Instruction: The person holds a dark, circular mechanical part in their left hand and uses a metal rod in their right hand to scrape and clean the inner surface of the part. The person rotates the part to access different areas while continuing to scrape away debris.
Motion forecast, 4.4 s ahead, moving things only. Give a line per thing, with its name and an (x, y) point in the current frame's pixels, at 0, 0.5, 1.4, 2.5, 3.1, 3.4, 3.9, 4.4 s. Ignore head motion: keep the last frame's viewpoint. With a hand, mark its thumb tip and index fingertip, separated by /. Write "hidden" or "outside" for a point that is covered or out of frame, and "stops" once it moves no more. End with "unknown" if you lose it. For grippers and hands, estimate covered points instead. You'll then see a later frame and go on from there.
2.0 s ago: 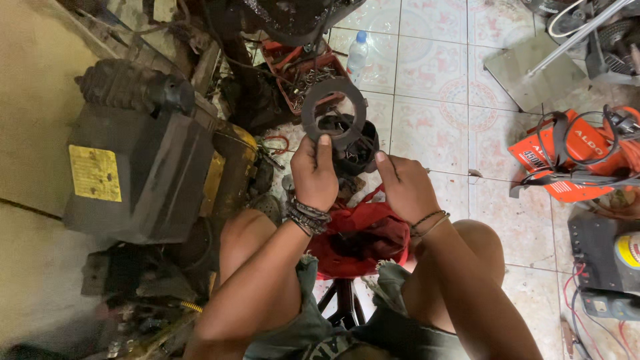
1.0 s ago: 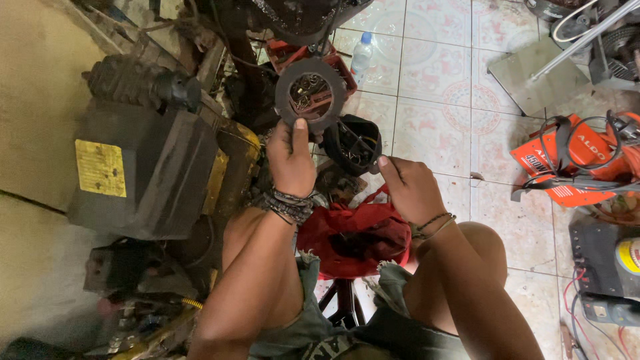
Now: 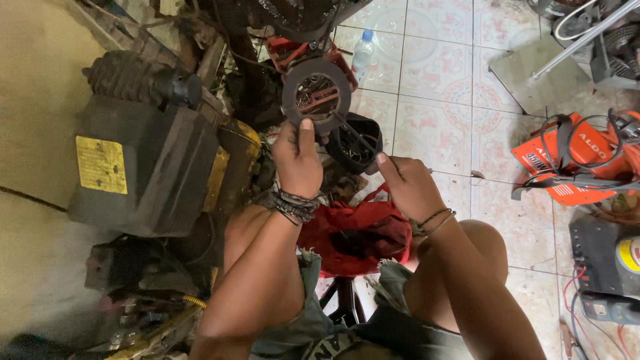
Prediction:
dark ring-shaped clutch plate: (317, 95) (326, 100) (343, 104) (353, 111) (378, 128) (370, 123) (347, 111) (347, 114)
thin metal hacksaw blade: (368, 146) (369, 145) (382, 147) (417, 133) (440, 140) (421, 143) (378, 146) (377, 147)
left hand: (298, 124)/(316, 131) (306, 127)/(323, 135) (319, 125)/(336, 125) (325, 129)/(343, 136) (355, 138)/(366, 145) (378, 147)/(378, 151) (343, 136)/(347, 140) (345, 136)/(349, 141)
right hand: (383, 150)/(387, 188) (379, 151)/(374, 182) (392, 151)/(387, 165) (423, 143)/(392, 148) (411, 145)/(402, 152) (397, 147)/(389, 155) (396, 154)/(381, 164) (388, 153)/(384, 168)

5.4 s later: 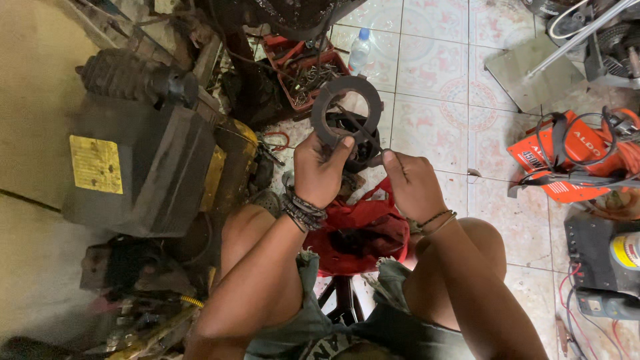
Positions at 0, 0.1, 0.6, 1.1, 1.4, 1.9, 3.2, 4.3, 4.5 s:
dark ring-shaped clutch plate: (347, 112) (345, 111) (351, 113) (346, 112) (346, 113) (343, 112) (367, 137) (347, 110) (346, 110)
thin metal hacksaw blade: (377, 145) (377, 145) (378, 144) (375, 142) (375, 142) (372, 144) (420, 139) (382, 147) (380, 147)
left hand: (346, 133)/(347, 137) (343, 133)/(346, 137) (349, 140)/(351, 135) (344, 136)/(348, 133) (346, 137)/(348, 136) (340, 136)/(344, 135) (352, 154)/(353, 159) (352, 141)/(358, 145) (349, 138)/(356, 144)
right hand: (394, 150)/(389, 182) (394, 151)/(390, 182) (388, 151)/(385, 173) (385, 150)/(382, 171) (388, 148)/(384, 173) (384, 150)/(380, 169) (401, 145)/(391, 151) (399, 153)/(384, 168) (393, 153)/(381, 168)

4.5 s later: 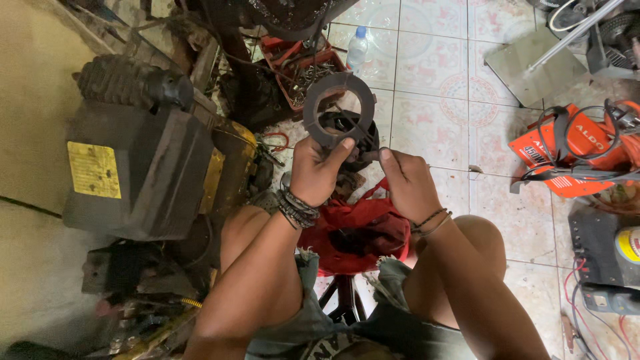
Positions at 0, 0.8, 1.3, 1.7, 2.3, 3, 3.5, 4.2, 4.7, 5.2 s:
dark ring-shaped clutch plate: (339, 110) (344, 115) (350, 117) (329, 109) (335, 111) (304, 95) (311, 102) (337, 113) (309, 100) (332, 108)
left hand: (343, 138)/(350, 144) (352, 142)/(353, 141) (355, 147)/(357, 146) (340, 138)/(347, 140) (344, 139)/(347, 142) (315, 123)/(316, 111) (323, 132)/(327, 127) (349, 143)/(350, 141) (324, 128)/(330, 132) (334, 135)/(338, 137)
right hand: (388, 152)/(377, 167) (388, 148)/(387, 182) (386, 148)/(385, 178) (383, 149)/(384, 178) (383, 148)/(386, 178) (386, 153)/(388, 180) (385, 152)/(387, 170) (378, 151)/(383, 178) (388, 152)/(394, 186) (395, 146)/(379, 159)

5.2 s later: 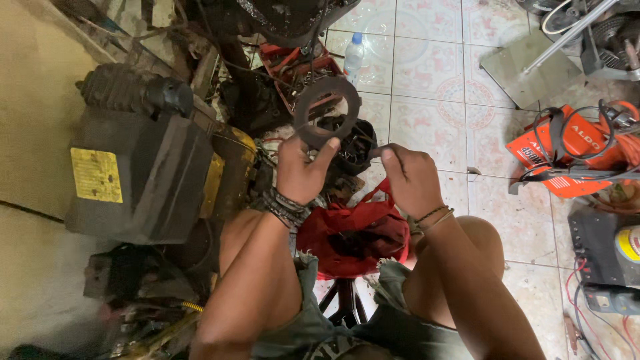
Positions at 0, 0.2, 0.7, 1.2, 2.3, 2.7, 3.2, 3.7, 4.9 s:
dark ring-shaped clutch plate: (327, 112) (338, 117) (352, 137) (364, 126) (335, 116) (334, 116) (349, 125) (291, 101) (328, 113)
thin metal hacksaw blade: (374, 147) (378, 147) (421, 139) (425, 139) (373, 149) (373, 149) (375, 148) (375, 150) (374, 145)
left hand: (330, 138)/(333, 139) (333, 141)/(338, 143) (347, 161)/(350, 167) (371, 161)/(374, 163) (342, 143)/(350, 154) (342, 141)/(350, 151) (357, 151)/(363, 158) (311, 127)/(321, 129) (335, 140)/(343, 147)
right hand: (390, 148)/(374, 161) (390, 149)/(383, 171) (401, 142)/(388, 143) (396, 142)/(390, 148) (385, 153)/(389, 181) (385, 152)/(388, 179) (383, 152)/(384, 176) (389, 154)/(395, 181) (382, 153)/(390, 170)

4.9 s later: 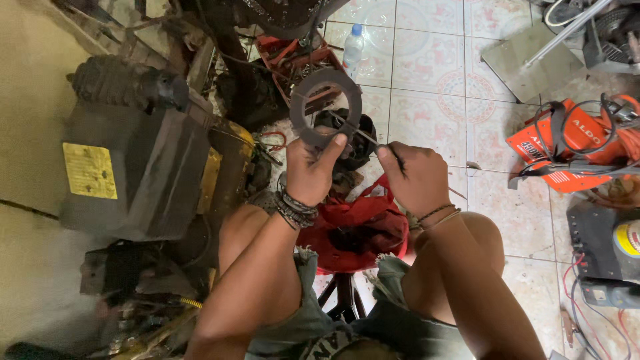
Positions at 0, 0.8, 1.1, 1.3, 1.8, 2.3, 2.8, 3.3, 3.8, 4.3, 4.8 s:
dark ring-shaped clutch plate: (326, 108) (309, 103) (319, 107) (333, 111) (284, 94) (325, 110) (334, 114) (337, 115) (355, 131) (370, 116) (351, 105)
thin metal hacksaw blade: (373, 141) (376, 147) (377, 146) (377, 145) (382, 149) (384, 141) (385, 144) (383, 141) (410, 138) (424, 138) (379, 135)
left hand: (334, 136)/(342, 143) (323, 130)/(332, 136) (331, 136)/(339, 145) (343, 139)/(348, 149) (304, 120)/(316, 127) (333, 134)/(338, 139) (339, 133)/(345, 141) (342, 140)/(349, 152) (357, 156)/(360, 167) (372, 151)/(372, 157) (357, 130)/(363, 131)
right hand: (381, 149)/(390, 166) (392, 151)/(389, 180) (390, 145)/(382, 172) (386, 144)/(385, 180) (395, 153)/(410, 185) (397, 143)/(393, 173) (403, 148)/(392, 167) (393, 148)/(395, 173) (388, 146)/(377, 155) (396, 137)/(390, 148) (396, 131)/(367, 159)

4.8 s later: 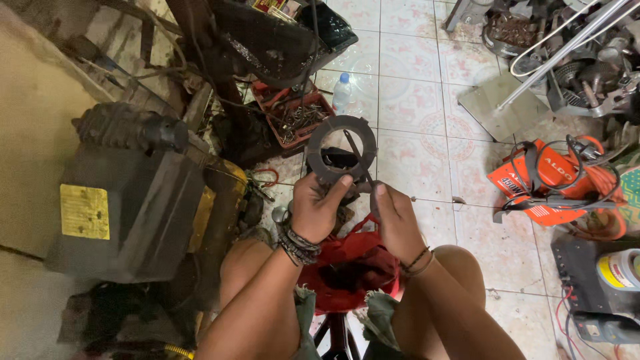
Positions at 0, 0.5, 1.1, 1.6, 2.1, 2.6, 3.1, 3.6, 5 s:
dark ring-shaped clutch plate: (341, 150) (342, 151) (338, 149) (341, 151) (335, 147) (324, 143) (315, 140) (328, 144) (319, 143)
left hand: (347, 172)/(352, 173) (346, 176)/(351, 173) (344, 177)/(347, 170) (348, 178)/(350, 173) (340, 175)/(344, 165) (329, 171)/(335, 167) (320, 167)/(326, 162) (331, 171)/(338, 170) (326, 169)/(331, 164)
right hand: (383, 174)/(357, 199) (381, 187)/(361, 201) (381, 186)/(362, 200) (377, 183)/(366, 207) (375, 185)/(363, 205) (372, 186)/(364, 208) (371, 187)/(367, 215) stops

